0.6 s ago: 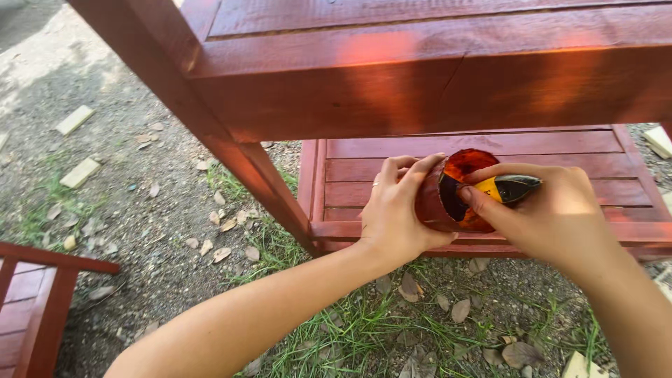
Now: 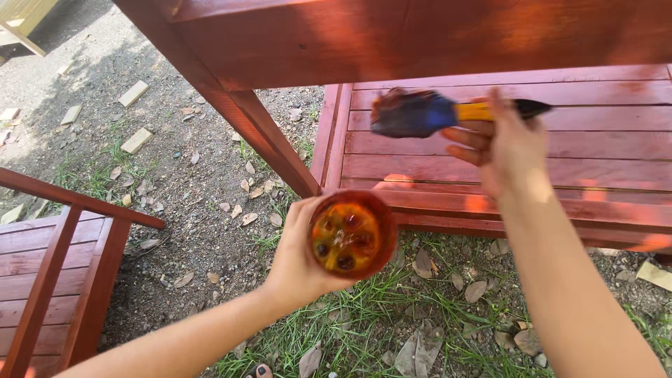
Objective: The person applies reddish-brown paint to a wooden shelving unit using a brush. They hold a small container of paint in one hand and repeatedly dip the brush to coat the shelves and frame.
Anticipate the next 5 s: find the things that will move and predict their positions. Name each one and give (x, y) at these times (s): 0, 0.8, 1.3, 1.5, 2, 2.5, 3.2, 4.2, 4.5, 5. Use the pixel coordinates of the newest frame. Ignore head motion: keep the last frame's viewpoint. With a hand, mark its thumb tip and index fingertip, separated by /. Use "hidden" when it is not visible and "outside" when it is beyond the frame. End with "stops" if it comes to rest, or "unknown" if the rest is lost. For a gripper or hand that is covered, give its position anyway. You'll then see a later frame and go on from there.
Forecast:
paint brush with yellow and black handle: (462, 112) (375, 157) (373, 151) (385, 119) (383, 116) hidden hidden hidden hidden hidden
small round red paint container: (352, 235) (357, 263) (344, 251) (342, 253) (336, 249) (337, 233) (240, 141) hidden hidden hidden
left hand: (360, 276)/(331, 196) (361, 300)/(339, 225) (352, 288)/(329, 217) (352, 287)/(328, 216) (345, 286)/(322, 214) (357, 275)/(329, 205) (278, 157)/(233, 116) (268, 105)/(279, 98) (287, 116)/(268, 98) (269, 102)/(279, 97)
right hand: (497, 90)/(479, 103) (377, 136)/(383, 148) (379, 136)/(384, 144) (389, 105)/(391, 112) (390, 106)/(394, 113) (385, 50)/(397, 42) (382, 39)/(381, 45) (428, 46)/(423, 50) (424, 38)/(418, 43) (444, 25)/(435, 33)

